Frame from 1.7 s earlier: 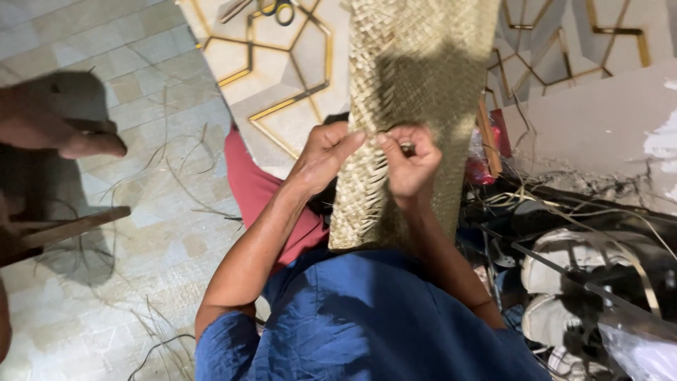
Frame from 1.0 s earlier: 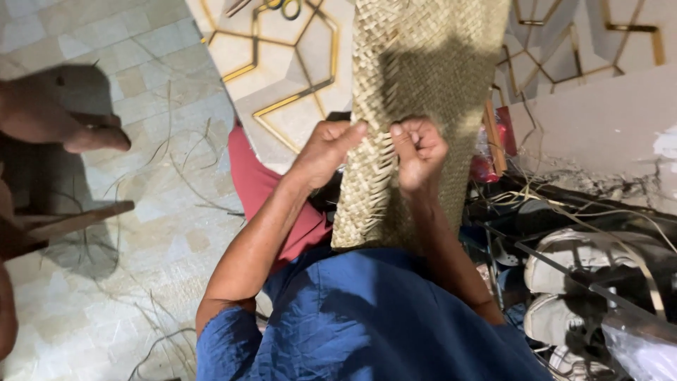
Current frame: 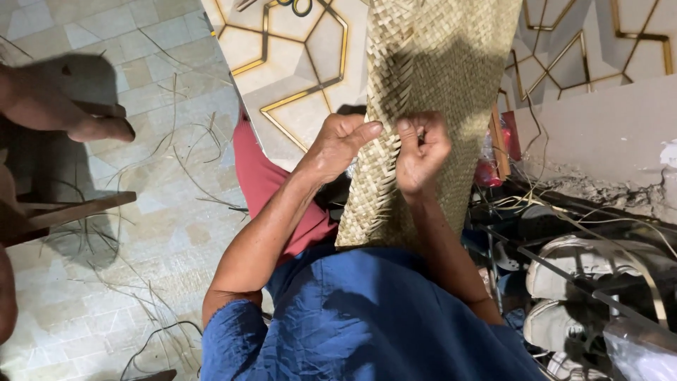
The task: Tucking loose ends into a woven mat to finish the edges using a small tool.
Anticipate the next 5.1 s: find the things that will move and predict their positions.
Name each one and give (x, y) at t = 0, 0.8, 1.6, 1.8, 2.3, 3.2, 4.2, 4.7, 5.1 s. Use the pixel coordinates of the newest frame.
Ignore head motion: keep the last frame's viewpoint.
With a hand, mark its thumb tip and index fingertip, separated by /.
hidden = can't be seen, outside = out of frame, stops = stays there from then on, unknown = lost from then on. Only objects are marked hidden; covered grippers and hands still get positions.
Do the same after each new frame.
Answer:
woven straw mat: (428, 111) (431, 93) (411, 95) (410, 93) (413, 101) (408, 112) (414, 101) stops
small metal tool: (419, 134) hidden (411, 144) (410, 145) (407, 148) (406, 140) (401, 137) (402, 132) (407, 131)
left hand: (376, 128)/(377, 139) (406, 169)/(407, 166) (360, 140)/(356, 126) (361, 137)/(356, 122) (354, 142)/(353, 134) (362, 149)/(354, 159) (365, 135)/(358, 143) (360, 142)/(350, 157) (347, 132)/(350, 144)
right hand: (403, 114)/(403, 125) (431, 117)/(433, 122) (384, 130)/(388, 123) (387, 139)/(379, 126) (377, 138)/(383, 129) (380, 123)/(386, 133) (361, 134)/(370, 127) (378, 114)/(385, 121) (381, 115)/(389, 120)

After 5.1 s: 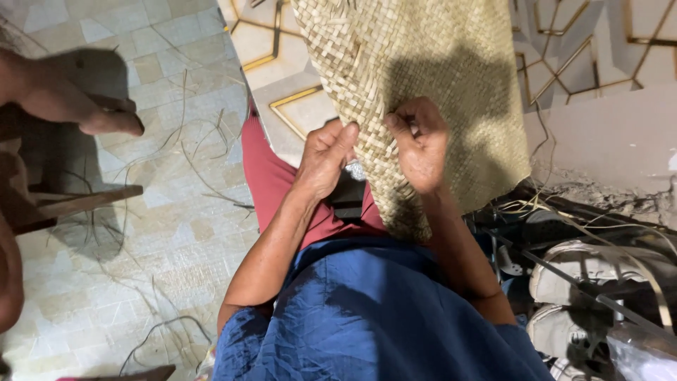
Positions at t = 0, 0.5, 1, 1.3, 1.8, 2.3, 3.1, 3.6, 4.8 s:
small metal tool: (413, 129) (402, 120) hidden hidden hidden hidden hidden (420, 137) hidden
left hand: (353, 129)/(356, 141) (366, 117)/(362, 137) (368, 133)/(361, 147) (366, 137)/(360, 152) (358, 123)/(359, 125) (361, 116)/(362, 128) (389, 151)/(384, 149) (369, 137)/(361, 150) (370, 135)/(360, 147)
right hand: (388, 112)/(395, 118) (377, 120)/(384, 108) (384, 103)/(395, 109) (387, 99)/(396, 107) (390, 106)/(391, 94) (383, 99)/(394, 103) (402, 98)/(412, 100) (396, 130)/(399, 137) (400, 129)/(398, 112)

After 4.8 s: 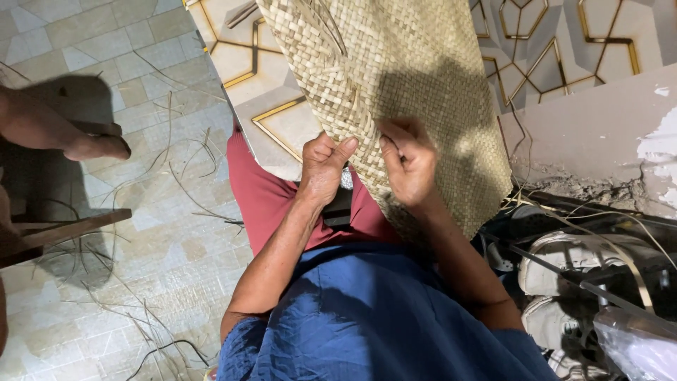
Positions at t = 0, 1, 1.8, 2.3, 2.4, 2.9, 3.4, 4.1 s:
left hand: (353, 143)/(344, 155) (359, 150)/(356, 165) (358, 145)/(350, 160) (362, 153)/(350, 169) (356, 149)/(348, 165) (348, 136)/(348, 127) (361, 147)/(346, 161) (347, 130)/(341, 141)
right hand: (380, 136)/(377, 120) (376, 123)/(384, 130) (364, 123)/(374, 122) (375, 113)/(384, 120) (372, 118)/(381, 123) (375, 121)/(372, 111) (368, 113)/(380, 119) (371, 114)/(379, 113)

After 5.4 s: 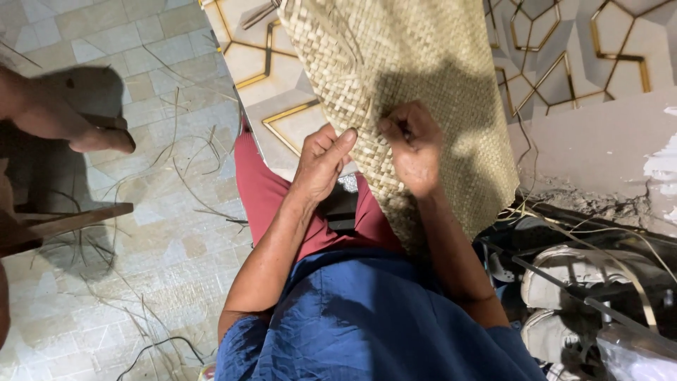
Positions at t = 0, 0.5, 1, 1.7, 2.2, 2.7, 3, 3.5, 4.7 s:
woven straw mat: (407, 108) (407, 105) (408, 105) (408, 110) (408, 104) (406, 106) (406, 110) (417, 112) (414, 121)
left hand: (353, 135)/(348, 147) (351, 135)/(345, 142) (354, 132)/(340, 148) (360, 142)/(358, 163) (355, 127)/(351, 137) (353, 133)/(349, 149) (361, 139)/(354, 157) (362, 151)/(360, 163) (367, 150)/(363, 163)
right hand: (383, 117)/(390, 122) (378, 125)/(375, 112) (377, 125)/(377, 118) (376, 111)/(386, 120) (377, 118)/(376, 106) (370, 115)/(381, 116) (378, 107)/(385, 114) (389, 122)/(392, 124) (374, 134)/(382, 136)

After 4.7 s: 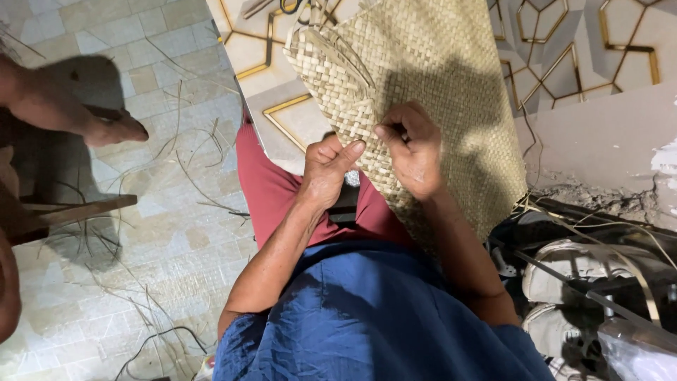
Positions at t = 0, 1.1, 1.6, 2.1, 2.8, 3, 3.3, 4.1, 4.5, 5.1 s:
left hand: (367, 141)/(363, 154) (364, 145)/(340, 164) (364, 146)/(338, 165) (364, 144)/(345, 161) (368, 145)/(364, 159) (369, 150)/(362, 164) (363, 153)/(362, 164) (354, 139)/(349, 142) (355, 137)/(352, 135) (351, 133)/(353, 140)
right hand: (374, 125)/(382, 127) (386, 133)/(381, 114) (387, 131)/(381, 113) (380, 125)/(383, 114) (372, 125)/(383, 126) (375, 121)/(385, 127) (376, 121)/(384, 128) (379, 131)/(376, 121) (372, 130)/(378, 122) (372, 132)/(379, 125)

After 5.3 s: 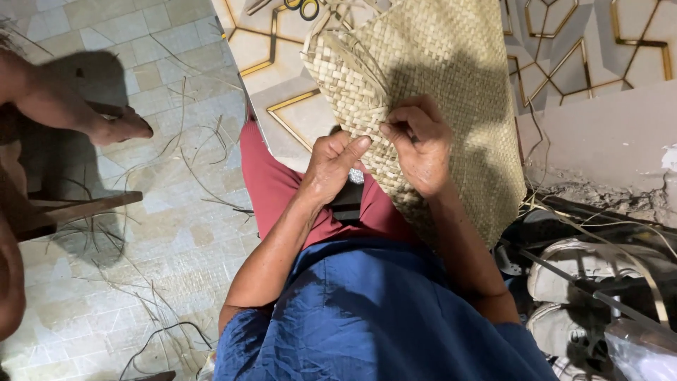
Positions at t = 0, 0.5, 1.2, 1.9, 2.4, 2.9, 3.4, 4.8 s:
left hand: (367, 139)/(359, 158) (367, 146)/(361, 164) (363, 133)/(361, 122) (363, 119)/(359, 135) (365, 135)/(364, 134) (362, 112)/(357, 106) (361, 114)/(357, 107) (363, 115)/(361, 110)
right hand: (379, 121)/(386, 121) (384, 115)/(393, 121) (386, 125)/(385, 115) (377, 117)/(385, 119) (389, 113)/(392, 117) (385, 125)/(386, 125) (381, 128)/(389, 119) (393, 124)/(394, 118)

